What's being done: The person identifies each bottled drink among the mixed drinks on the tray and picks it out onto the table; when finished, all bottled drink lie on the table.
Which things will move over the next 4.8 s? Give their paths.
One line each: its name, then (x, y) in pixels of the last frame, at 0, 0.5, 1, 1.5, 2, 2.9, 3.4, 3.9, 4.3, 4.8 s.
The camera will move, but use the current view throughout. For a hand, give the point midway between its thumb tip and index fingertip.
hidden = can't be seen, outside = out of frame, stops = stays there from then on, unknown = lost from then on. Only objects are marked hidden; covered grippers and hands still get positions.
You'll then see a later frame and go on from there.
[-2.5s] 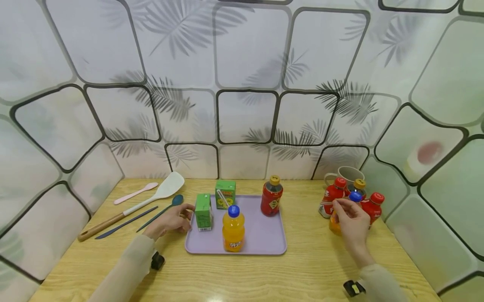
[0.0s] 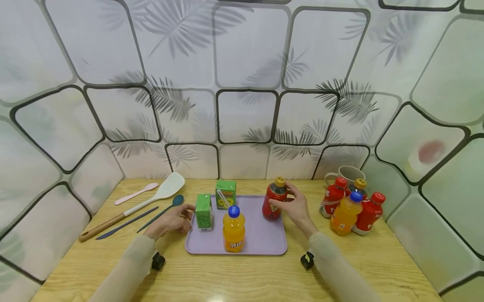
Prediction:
red-labeled tea bottle with yellow cap: (275, 200) (285, 200) (299, 201) (311, 202) (314, 200) stops
right hand: (276, 190) (286, 190) (302, 192) (313, 192) (315, 190) (317, 190) (321, 188) (309, 190) (283, 205) (257, 220)

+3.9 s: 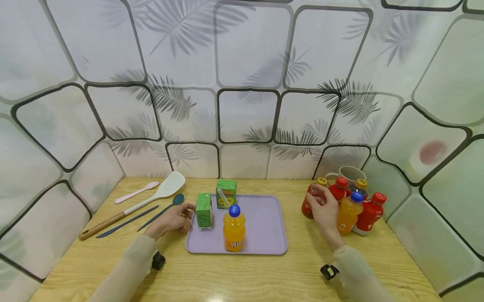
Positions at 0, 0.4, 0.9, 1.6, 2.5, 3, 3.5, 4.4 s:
orange soda bottle with blue cap: (234, 230) (234, 230) (234, 230) (233, 229) (246, 225) (270, 216) (288, 214) (313, 217)
right hand: (309, 190) (283, 204) (258, 220) (237, 219) (244, 213) (270, 204) (288, 204) (316, 205)

